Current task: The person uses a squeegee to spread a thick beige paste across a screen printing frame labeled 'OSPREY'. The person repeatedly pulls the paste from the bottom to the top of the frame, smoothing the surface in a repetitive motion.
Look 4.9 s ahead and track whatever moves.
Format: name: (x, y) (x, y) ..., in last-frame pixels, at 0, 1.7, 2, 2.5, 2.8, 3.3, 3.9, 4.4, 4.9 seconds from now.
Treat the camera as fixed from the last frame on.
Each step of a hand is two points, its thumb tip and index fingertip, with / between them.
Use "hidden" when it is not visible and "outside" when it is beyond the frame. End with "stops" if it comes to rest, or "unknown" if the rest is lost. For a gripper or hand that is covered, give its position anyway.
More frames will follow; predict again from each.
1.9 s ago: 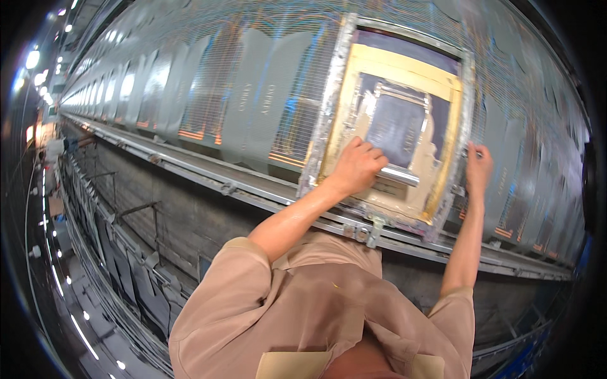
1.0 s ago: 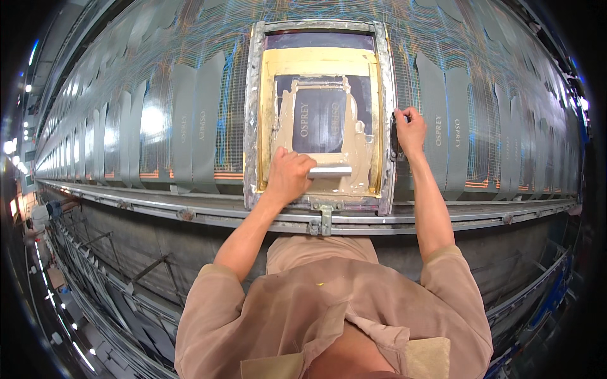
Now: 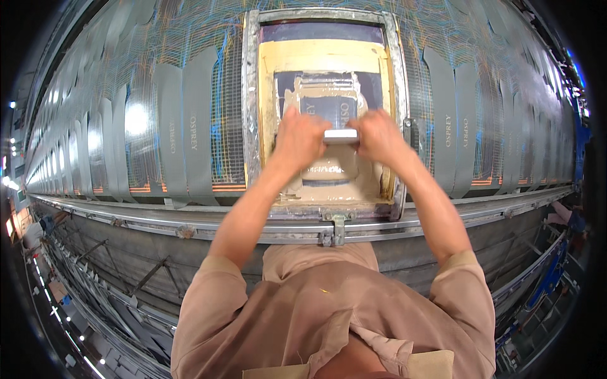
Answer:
metal screen printing frame with OSPREY stencil: (325, 112) (325, 112) (324, 113) (202, 118) (200, 121) (188, 126) stops
squeegee with silver metal handle: (339, 135) (335, 171) (332, 174) (192, 176) (192, 205) (178, 112) (197, 170) (194, 99) (197, 173)
left hand: (321, 141)/(326, 132) (320, 178)/(328, 165) (315, 182)/(323, 168) (191, 179)/(190, 175) (184, 204)/(185, 199) (175, 120)/(177, 113) (187, 172)/(186, 166) (186, 109)/(184, 104) (185, 173)/(186, 169)
right hand: (356, 140)/(356, 134) (351, 173)/(349, 155) (412, 111)/(414, 113) (273, 105)/(280, 107) (261, 107)/(269, 109) (183, 106)/(199, 94) (213, 167)/(207, 161) (206, 105)/(208, 99) (210, 173)/(206, 167)

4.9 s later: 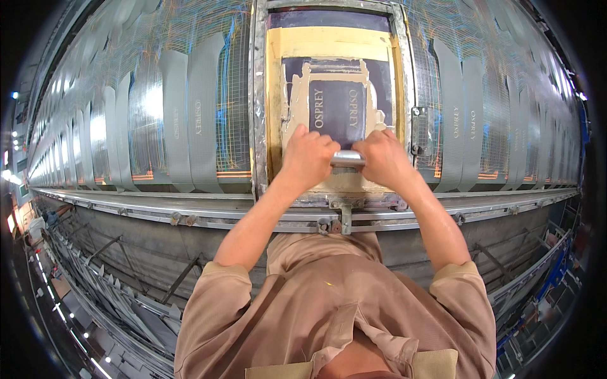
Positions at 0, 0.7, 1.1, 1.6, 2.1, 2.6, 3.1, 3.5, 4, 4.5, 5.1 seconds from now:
metal screen printing frame with OSPREY stencil: (334, 99) (334, 99) (334, 99) (300, 93) (212, 107) (201, 110) stops
squeegee with silver metal handle: (346, 156) (345, 79) (344, 158) (301, 155) (205, 188) (193, 87) (205, 162) (201, 81) (204, 166) (203, 77) (198, 160)
left hand: (325, 156)/(333, 150) (331, 91)/(332, 86) (323, 163)/(333, 154) (275, 158)/(283, 152) (194, 187)/(195, 182) (190, 97)/(185, 94) (195, 161)/(193, 157) (191, 91)/(188, 88) (194, 165)/(192, 161) (194, 88)/(192, 83) (190, 164)/(190, 156)
right hand: (363, 158)/(360, 150) (362, 93)/(360, 86) (392, 119)/(399, 109) (392, 84)/(394, 95) (277, 90)/(287, 97) (194, 92)/(210, 80) (219, 160)/(215, 154) (215, 88)/(218, 82) (217, 164)/(214, 158) (215, 83)/(217, 79) (225, 126)/(234, 108)

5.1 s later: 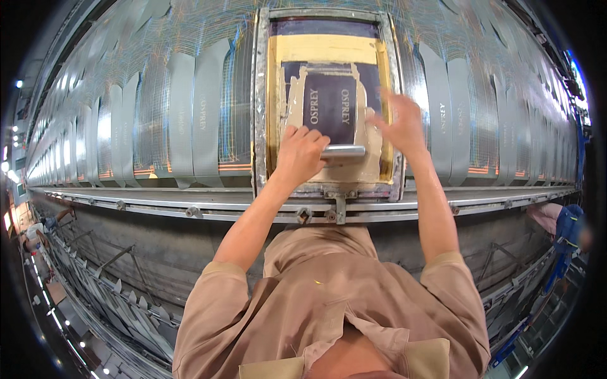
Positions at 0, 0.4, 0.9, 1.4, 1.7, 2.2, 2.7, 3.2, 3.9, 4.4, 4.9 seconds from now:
metal screen printing frame with OSPREY stencil: (329, 102) (329, 102) (211, 103) (209, 107) (209, 107) (209, 107) (209, 107) (209, 107) (209, 107) (209, 107) (183, 107)
squeegee with silver metal handle: (334, 151) (329, 157) (197, 169) (200, 119) (202, 79) (205, 151) (208, 76) (204, 154) (208, 82) (198, 151) (166, 154)
left hand: (318, 155)/(325, 144) (304, 160)/(311, 151) (190, 171)/(191, 167) (191, 125)/(192, 119) (198, 89)/(192, 85) (191, 150)/(192, 148) (200, 86)/(196, 82) (190, 151)/(190, 151) (200, 93)/(197, 88) (190, 157)/(190, 150) (158, 160)/(158, 153)
right hand: (377, 120)/(383, 106) (414, 93)/(414, 106) (279, 91)/(285, 101) (267, 92)/(280, 93) (208, 87)/(216, 76) (219, 153)/(216, 145) (220, 81)/(221, 75) (218, 156)/(215, 149) (219, 90)/(220, 85) (250, 101)/(265, 85) (229, 90)/(239, 98)

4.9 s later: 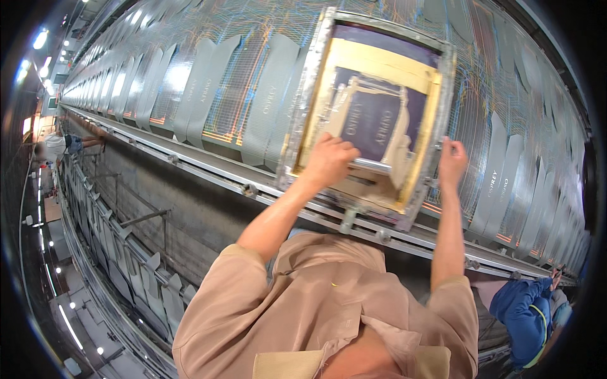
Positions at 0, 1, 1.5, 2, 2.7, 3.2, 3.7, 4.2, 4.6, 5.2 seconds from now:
metal screen printing frame with OSPREY stencil: (374, 116) (299, 98) (299, 98) (299, 98) (299, 98) (299, 98) (299, 98) (309, 105) (226, 83) (219, 86)
squeegee with silver metal handle: (362, 164) (299, 86) (306, 90) (309, 78) (290, 140) (309, 72) (289, 140) (282, 144) (198, 120) (207, 102)
left hand: (343, 164)/(351, 158) (290, 93)/(291, 82) (297, 99)/(295, 90) (297, 86)/(296, 78) (279, 137)/(280, 133) (299, 76)/(296, 72) (277, 141)/(280, 135) (267, 144)/(271, 137) (193, 123)/(195, 118) (201, 105)/(201, 100)
right hand: (445, 136)/(445, 145) (360, 98)/(371, 97) (317, 101)/(318, 96) (319, 90)/(320, 83) (301, 147)/(301, 138) (319, 82)/(320, 77) (294, 149)/(300, 128) (380, 104)/(382, 115) (276, 82)/(284, 88) (267, 83)/(277, 84)

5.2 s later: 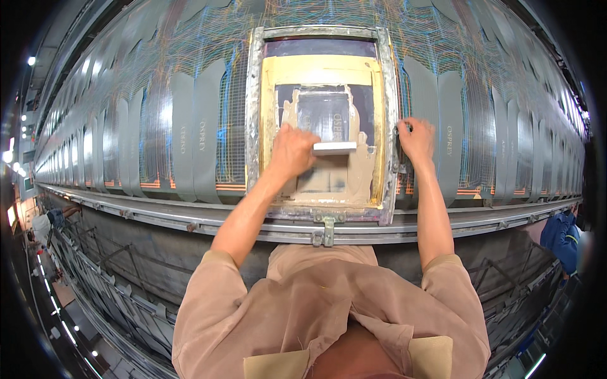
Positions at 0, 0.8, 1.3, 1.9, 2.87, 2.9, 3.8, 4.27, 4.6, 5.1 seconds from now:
metal screen printing frame with OSPREY stencil: (321, 123) (321, 123) (321, 123) (321, 123) (321, 123) (321, 123) (214, 121) stops
squeegee with silver metal handle: (325, 148) (329, 176) (328, 93) (331, 124) (326, 177) (326, 178) (200, 189) (199, 137) (200, 98) (205, 152)
left hand: (312, 153)/(315, 146) (314, 173)/(318, 168) (318, 105)/(318, 94) (318, 131)/(319, 123) (313, 179)/(322, 164) (313, 181)/(321, 167) (199, 191)/(198, 186) (196, 143)/(195, 134) (200, 108)/(199, 99) (199, 155)/(198, 150)
right hand: (398, 117)/(404, 116) (345, 176)/(344, 170) (344, 103)/(343, 96) (348, 133)/(347, 124) (399, 115)/(411, 109) (401, 117)/(411, 114) (271, 111)/(279, 115) (235, 103)/(251, 98) (209, 105)/(215, 99) (218, 154)/(217, 151)

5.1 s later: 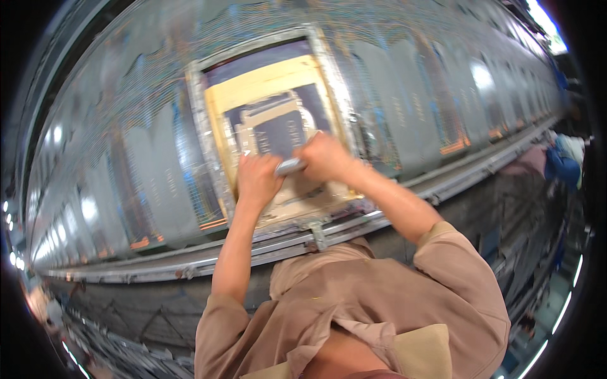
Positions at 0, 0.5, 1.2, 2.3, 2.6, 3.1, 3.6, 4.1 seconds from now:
metal screen printing frame with OSPREY stencil: (277, 133) (277, 133) (277, 133) (260, 140) (175, 176) (178, 175) (165, 179) (165, 179)
squeegee with silver metal handle: (288, 166) (278, 132) (270, 104) (276, 192) (184, 223) (184, 220) (164, 154) (177, 189)
left hand: (280, 172)/(280, 166) (275, 144)/(272, 136) (265, 116)/(262, 108) (263, 201)/(265, 193) (181, 227)/(180, 225) (177, 224)/(177, 218) (161, 166)/(158, 162) (171, 199)/(167, 193)
right hand: (305, 164)/(304, 160) (295, 136)/(294, 129) (285, 108)/(284, 102) (335, 106)/(339, 113) (230, 144)/(239, 147) (231, 148)/(242, 146) (175, 160)/(176, 151) (188, 192)/(186, 184)

